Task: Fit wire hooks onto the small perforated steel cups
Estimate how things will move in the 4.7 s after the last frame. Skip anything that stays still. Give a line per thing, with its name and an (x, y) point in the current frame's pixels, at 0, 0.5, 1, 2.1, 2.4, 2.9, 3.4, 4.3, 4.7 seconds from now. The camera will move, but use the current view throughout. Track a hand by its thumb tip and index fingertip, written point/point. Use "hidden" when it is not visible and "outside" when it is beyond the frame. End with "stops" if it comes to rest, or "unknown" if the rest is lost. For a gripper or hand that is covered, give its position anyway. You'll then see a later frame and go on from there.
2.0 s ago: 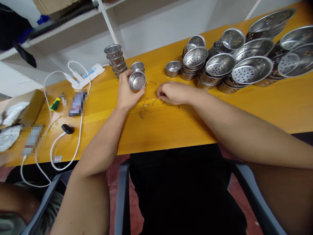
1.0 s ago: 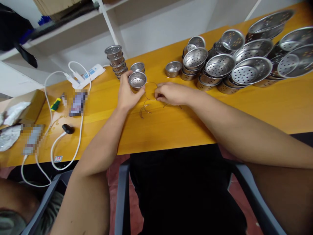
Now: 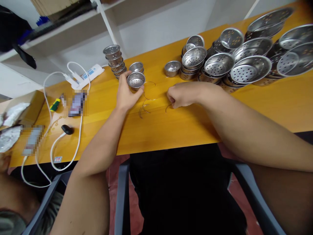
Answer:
small perforated steel cup: (136, 81) (135, 80) (136, 80) (137, 85) (139, 84) (145, 89) (144, 88) (144, 89) (141, 89)
thin curved wire hook: (170, 105) (166, 104) (160, 96) (153, 76) (153, 76) (152, 80) (152, 81) (150, 82) (148, 86)
left hand: (145, 88)/(131, 73) (144, 88)/(131, 72) (145, 87)/(130, 70) (147, 91)/(134, 74) (150, 93)/(137, 73) (153, 99)/(142, 75) (155, 99)/(145, 79) (157, 99)/(145, 81) (149, 93)/(146, 87)
right hand: (174, 107)/(177, 107) (167, 108)/(169, 104) (159, 101)/(158, 97) (150, 80)/(153, 80) (150, 80)/(153, 79) (147, 85)/(150, 82) (145, 85)/(150, 84) (144, 86)/(146, 83) (146, 89)/(146, 86)

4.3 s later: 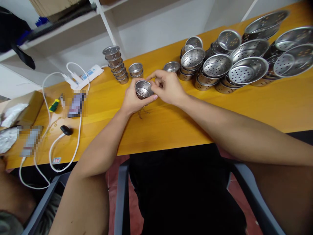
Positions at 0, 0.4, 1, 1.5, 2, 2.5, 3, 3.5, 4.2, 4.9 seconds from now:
small perforated steel cup: (144, 89) (140, 90) (145, 91) (144, 92) (141, 88) (142, 86) (157, 83) (156, 81) (160, 75) (160, 75)
thin curved wire hook: (149, 83) (147, 87) (148, 91) (148, 92) (146, 90) (145, 92) hidden hidden hidden hidden
thin curved wire hook: hidden hidden hidden hidden hidden hidden hidden hidden (158, 99) (165, 104)
left hand: (157, 99)/(145, 82) (148, 93)/(145, 87) (155, 101)/(149, 86) (155, 101)/(149, 87) (151, 96)/(143, 81) (151, 99)/(141, 77) (152, 94)/(143, 78) (152, 95)/(145, 79) (149, 103)/(151, 94) (146, 99)/(149, 90)
right hand: (143, 86)/(145, 84) (146, 90)/(145, 86) (143, 92)/(152, 87) (140, 95)/(152, 90) (142, 91)/(146, 88) (144, 96)/(143, 92) (154, 89)/(154, 90) (147, 91)/(148, 93) unknown

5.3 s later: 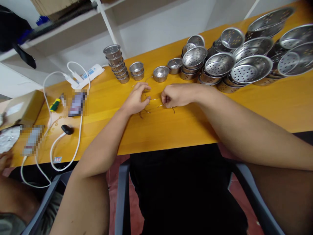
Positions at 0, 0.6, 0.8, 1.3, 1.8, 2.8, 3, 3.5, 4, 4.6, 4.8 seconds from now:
thin curved wire hook: (170, 106) (168, 108) (163, 109) (155, 97) (150, 88) (152, 92) (150, 87) (153, 82) (152, 78) stops
left hand: (148, 98)/(150, 90) (149, 98)/(150, 91) (149, 98)/(150, 90) (149, 97)/(150, 89) (148, 90)/(149, 89) (148, 90)/(152, 90) (148, 87)/(150, 88) (151, 87)/(151, 89) (150, 88)/(152, 90) (147, 87)/(151, 88) (146, 87)/(150, 86)
right hand: (167, 105)/(165, 107) (169, 109)/(169, 110) (165, 110)/(165, 106) (160, 101)/(159, 101) (153, 89)/(148, 86) (151, 93)/(150, 95) (148, 90)/(148, 91) (146, 77)/(150, 85) (148, 78)/(149, 83) (152, 77)/(154, 81) (151, 78)/(152, 81)

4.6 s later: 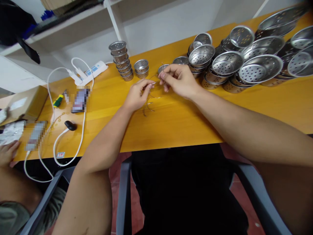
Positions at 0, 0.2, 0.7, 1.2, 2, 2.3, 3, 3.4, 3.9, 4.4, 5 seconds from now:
small perforated steel cup: (164, 70) (164, 70) (164, 70) (164, 70) (164, 70) (164, 70) (165, 71) (170, 65) stops
small perforated steel cup: (141, 65) (141, 65) (141, 65) (140, 66) (136, 72) (134, 74) (136, 76) (137, 78) (136, 77) (133, 73) (146, 75)
small perforated steel cup: (142, 74) (142, 74) (142, 74) (143, 73) (141, 78) (139, 80) (139, 83) (140, 85) (141, 83) (134, 85) (134, 85)
thin curved wire hook: (159, 74) (158, 73) (164, 67) (164, 67) (164, 66) (172, 59) (161, 76) (161, 77) (161, 77) (160, 75) (165, 63)
left hand: (153, 85)/(156, 86) (151, 84)/(154, 84) (147, 87)/(142, 68) (150, 89)/(144, 72) (137, 77)/(135, 76) (140, 78)/(136, 81) (141, 82)/(133, 73) (142, 84)/(132, 74) (142, 82)/(129, 74) (140, 77)/(129, 68) (155, 85)/(142, 69)
right hand: (158, 74)/(160, 79) (158, 76)/(157, 79) (158, 70)/(159, 73) (160, 69)/(161, 73) (161, 69)/(162, 74) (168, 58)/(167, 66) (156, 75)/(161, 80) (156, 79)/(161, 83) (158, 78)/(162, 82) (156, 77)/(160, 81) (161, 64)/(163, 68)

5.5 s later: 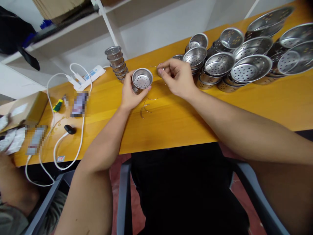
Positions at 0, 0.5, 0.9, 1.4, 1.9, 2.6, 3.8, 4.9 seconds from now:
small perforated steel cup: (142, 80) (146, 86) (147, 87) (144, 87) (146, 88) (141, 84) (141, 84) (166, 57)
thin curved wire hook: (157, 68) (152, 79) (153, 79) (150, 86) (150, 89) (148, 84) (146, 87) hidden
left hand: (152, 89)/(138, 73) (159, 95)/(145, 78) (160, 98)/(145, 79) (153, 94)/(147, 81) (156, 98)/(148, 82) (152, 92)/(141, 76) (152, 92)/(139, 75) (146, 87)/(132, 72)
right hand: (153, 70)/(155, 72) (146, 82)/(148, 83) (146, 80)/(149, 80) (147, 88)/(151, 86) (143, 91)/(154, 87) (145, 89)/(148, 81) (144, 95)/(142, 86) (159, 70)/(161, 68)

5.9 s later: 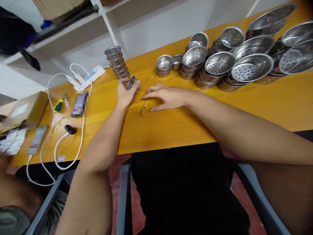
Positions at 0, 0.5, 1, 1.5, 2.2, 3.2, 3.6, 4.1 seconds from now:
small perforated steel cup: (131, 83) (134, 84) (135, 84) (135, 83) (135, 81) (148, 91) (146, 88) (140, 85)
thin curved wire hook: (142, 111) (145, 110) (145, 110) (154, 110) (157, 81) (158, 87) (158, 82) (159, 71)
right hand: (150, 111)/(141, 100) (156, 102)/(152, 108) (151, 101)/(151, 95) (160, 105)/(159, 107) (155, 83)/(156, 83) (152, 91)/(154, 91) (150, 86)/(153, 87) (151, 75)/(159, 75)

